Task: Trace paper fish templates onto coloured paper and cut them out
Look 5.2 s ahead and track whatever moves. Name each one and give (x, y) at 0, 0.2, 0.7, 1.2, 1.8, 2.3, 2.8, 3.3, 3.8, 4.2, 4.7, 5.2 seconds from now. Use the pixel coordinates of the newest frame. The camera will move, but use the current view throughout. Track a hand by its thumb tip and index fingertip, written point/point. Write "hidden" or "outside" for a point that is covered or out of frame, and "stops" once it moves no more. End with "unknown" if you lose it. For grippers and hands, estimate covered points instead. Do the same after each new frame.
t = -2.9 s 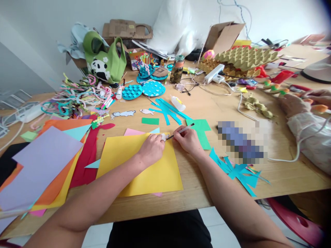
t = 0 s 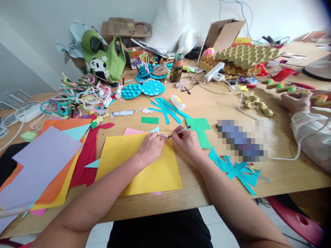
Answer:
black and white pen: (179, 132) (179, 132) (179, 132) (179, 131) (181, 131) (182, 131) (182, 131) (182, 131) (182, 131) (183, 130) (178, 133) (169, 144)
left hand: (159, 143)/(165, 140) (160, 142)/(167, 138) (161, 140)/(167, 139) (162, 139)/(167, 138) (163, 139)/(167, 138) (164, 140)/(168, 139) (164, 141)/(168, 138) (164, 141)/(167, 139) (164, 141)/(168, 139) (164, 141)/(168, 139) (159, 142)/(167, 138) (143, 148)/(156, 142)
right hand: (174, 133)/(174, 137) (174, 133)/(174, 137) (174, 133)/(174, 136) (173, 134)/(174, 137) (175, 134)/(176, 137) (176, 133)/(177, 137) (176, 133)/(178, 137) (177, 133)/(179, 137) (177, 133)/(178, 136) (178, 132)/(179, 135) (178, 131)/(172, 129) (179, 132)/(172, 128)

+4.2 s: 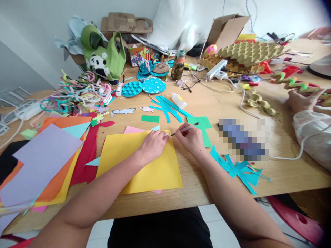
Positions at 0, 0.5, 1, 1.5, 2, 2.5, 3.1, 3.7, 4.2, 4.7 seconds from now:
black and white pen: (185, 129) (177, 131) (161, 146) stops
large yellow paper sheet: (140, 161) (140, 161) (140, 161) (140, 161) (140, 161) (140, 161) (140, 161) (140, 162) (135, 161) (115, 80)
white paper fish template: hidden (163, 135) (163, 135) (163, 135) (163, 135) (160, 136) (135, 123) (135, 123) (135, 123) hidden
left hand: (165, 140)/(168, 137) (160, 141)/(168, 137) (144, 147)/(156, 141) (145, 153)/(152, 153) (145, 153)/(152, 152) (145, 153)/(151, 153) (145, 154)/(152, 153) (146, 153)/(152, 153) (144, 152)/(157, 143) (100, 124)/(100, 111)
right hand: (179, 131)/(180, 134) (179, 130)/(173, 128) (180, 131)/(173, 127) (164, 138)/(161, 131) (165, 137)/(163, 134) (166, 131)/(166, 133) (155, 124)/(155, 126) (154, 130)/(158, 131) (154, 130)/(155, 134) (173, 90)/(172, 91)

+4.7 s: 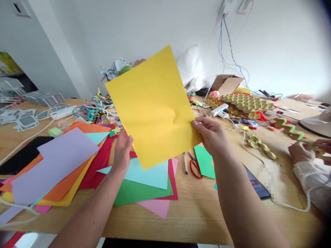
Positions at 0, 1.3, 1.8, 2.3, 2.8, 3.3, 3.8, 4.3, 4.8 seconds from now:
large yellow paper sheet: (154, 109) (144, 129) (138, 128) (136, 125) (136, 126) (141, 128) stops
red-handled scissors: (194, 165) (196, 167) (191, 149) (175, 165) stops
left hand: (131, 136)/(130, 126) (134, 137)/(133, 132) (129, 135)/(130, 129) (126, 134)/(126, 128) (126, 134)/(126, 128) (130, 136)/(130, 131) stops
right hand: (192, 122)/(190, 122) (195, 165)/(198, 171) (185, 151)/(183, 151) (166, 165)/(176, 169) (167, 166)/(177, 170) (166, 165)/(176, 170) (167, 162)/(179, 169) stops

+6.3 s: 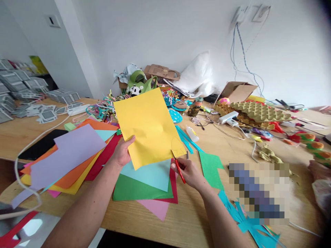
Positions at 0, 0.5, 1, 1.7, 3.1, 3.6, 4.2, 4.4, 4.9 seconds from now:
right hand: (170, 165)/(179, 171) (170, 164)/(174, 171) (173, 163)/(173, 173) (170, 163)/(177, 172) (175, 161)/(172, 173) (171, 164)/(175, 175) (169, 165)/(178, 174) stops

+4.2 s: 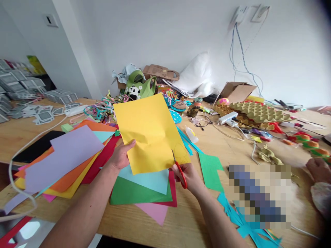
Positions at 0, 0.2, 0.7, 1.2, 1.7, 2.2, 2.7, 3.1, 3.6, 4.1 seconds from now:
red-handled scissors: (179, 170) (180, 170) (180, 169) (180, 168) (180, 168) (180, 168) (183, 172) (208, 179) (209, 165) (204, 165)
right hand: (167, 167)/(177, 176) (169, 167)/(176, 176) (171, 167)/(176, 173) (170, 164)/(175, 169) (171, 165)/(175, 171) (170, 164)/(175, 168) (173, 171)/(179, 176) (195, 178)/(210, 184) (199, 175)/(212, 171) (198, 179)/(209, 175)

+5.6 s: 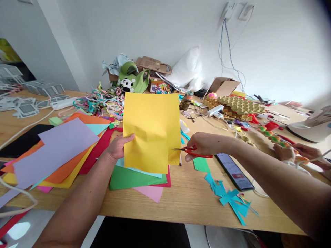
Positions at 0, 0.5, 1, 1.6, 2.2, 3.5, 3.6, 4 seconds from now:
large yellow paper sheet: (152, 132) (152, 133) (153, 135) (153, 135) (153, 136) (127, 113) (127, 113) (124, 113)
red-handled scissors: (190, 151) (188, 151) (187, 153) (187, 154) (187, 155) (186, 193) stops
small yellow paper piece: hidden hidden hidden hidden (175, 160) (175, 160) (175, 159) (176, 152)
left hand: (135, 135)/(139, 130) (135, 136)/(139, 128) (137, 137)/(141, 130) (137, 138)/(142, 133) (138, 138)/(142, 134) (115, 122)/(119, 115) (114, 122)/(117, 114) (111, 122)/(114, 114)
right hand: (183, 160)/(197, 157) (184, 159)/(194, 158) (181, 161)/(196, 158) (181, 162)/(193, 160) (179, 161)/(194, 160) (184, 159)/(186, 165) (183, 158)/(186, 163) (182, 150)/(186, 152)

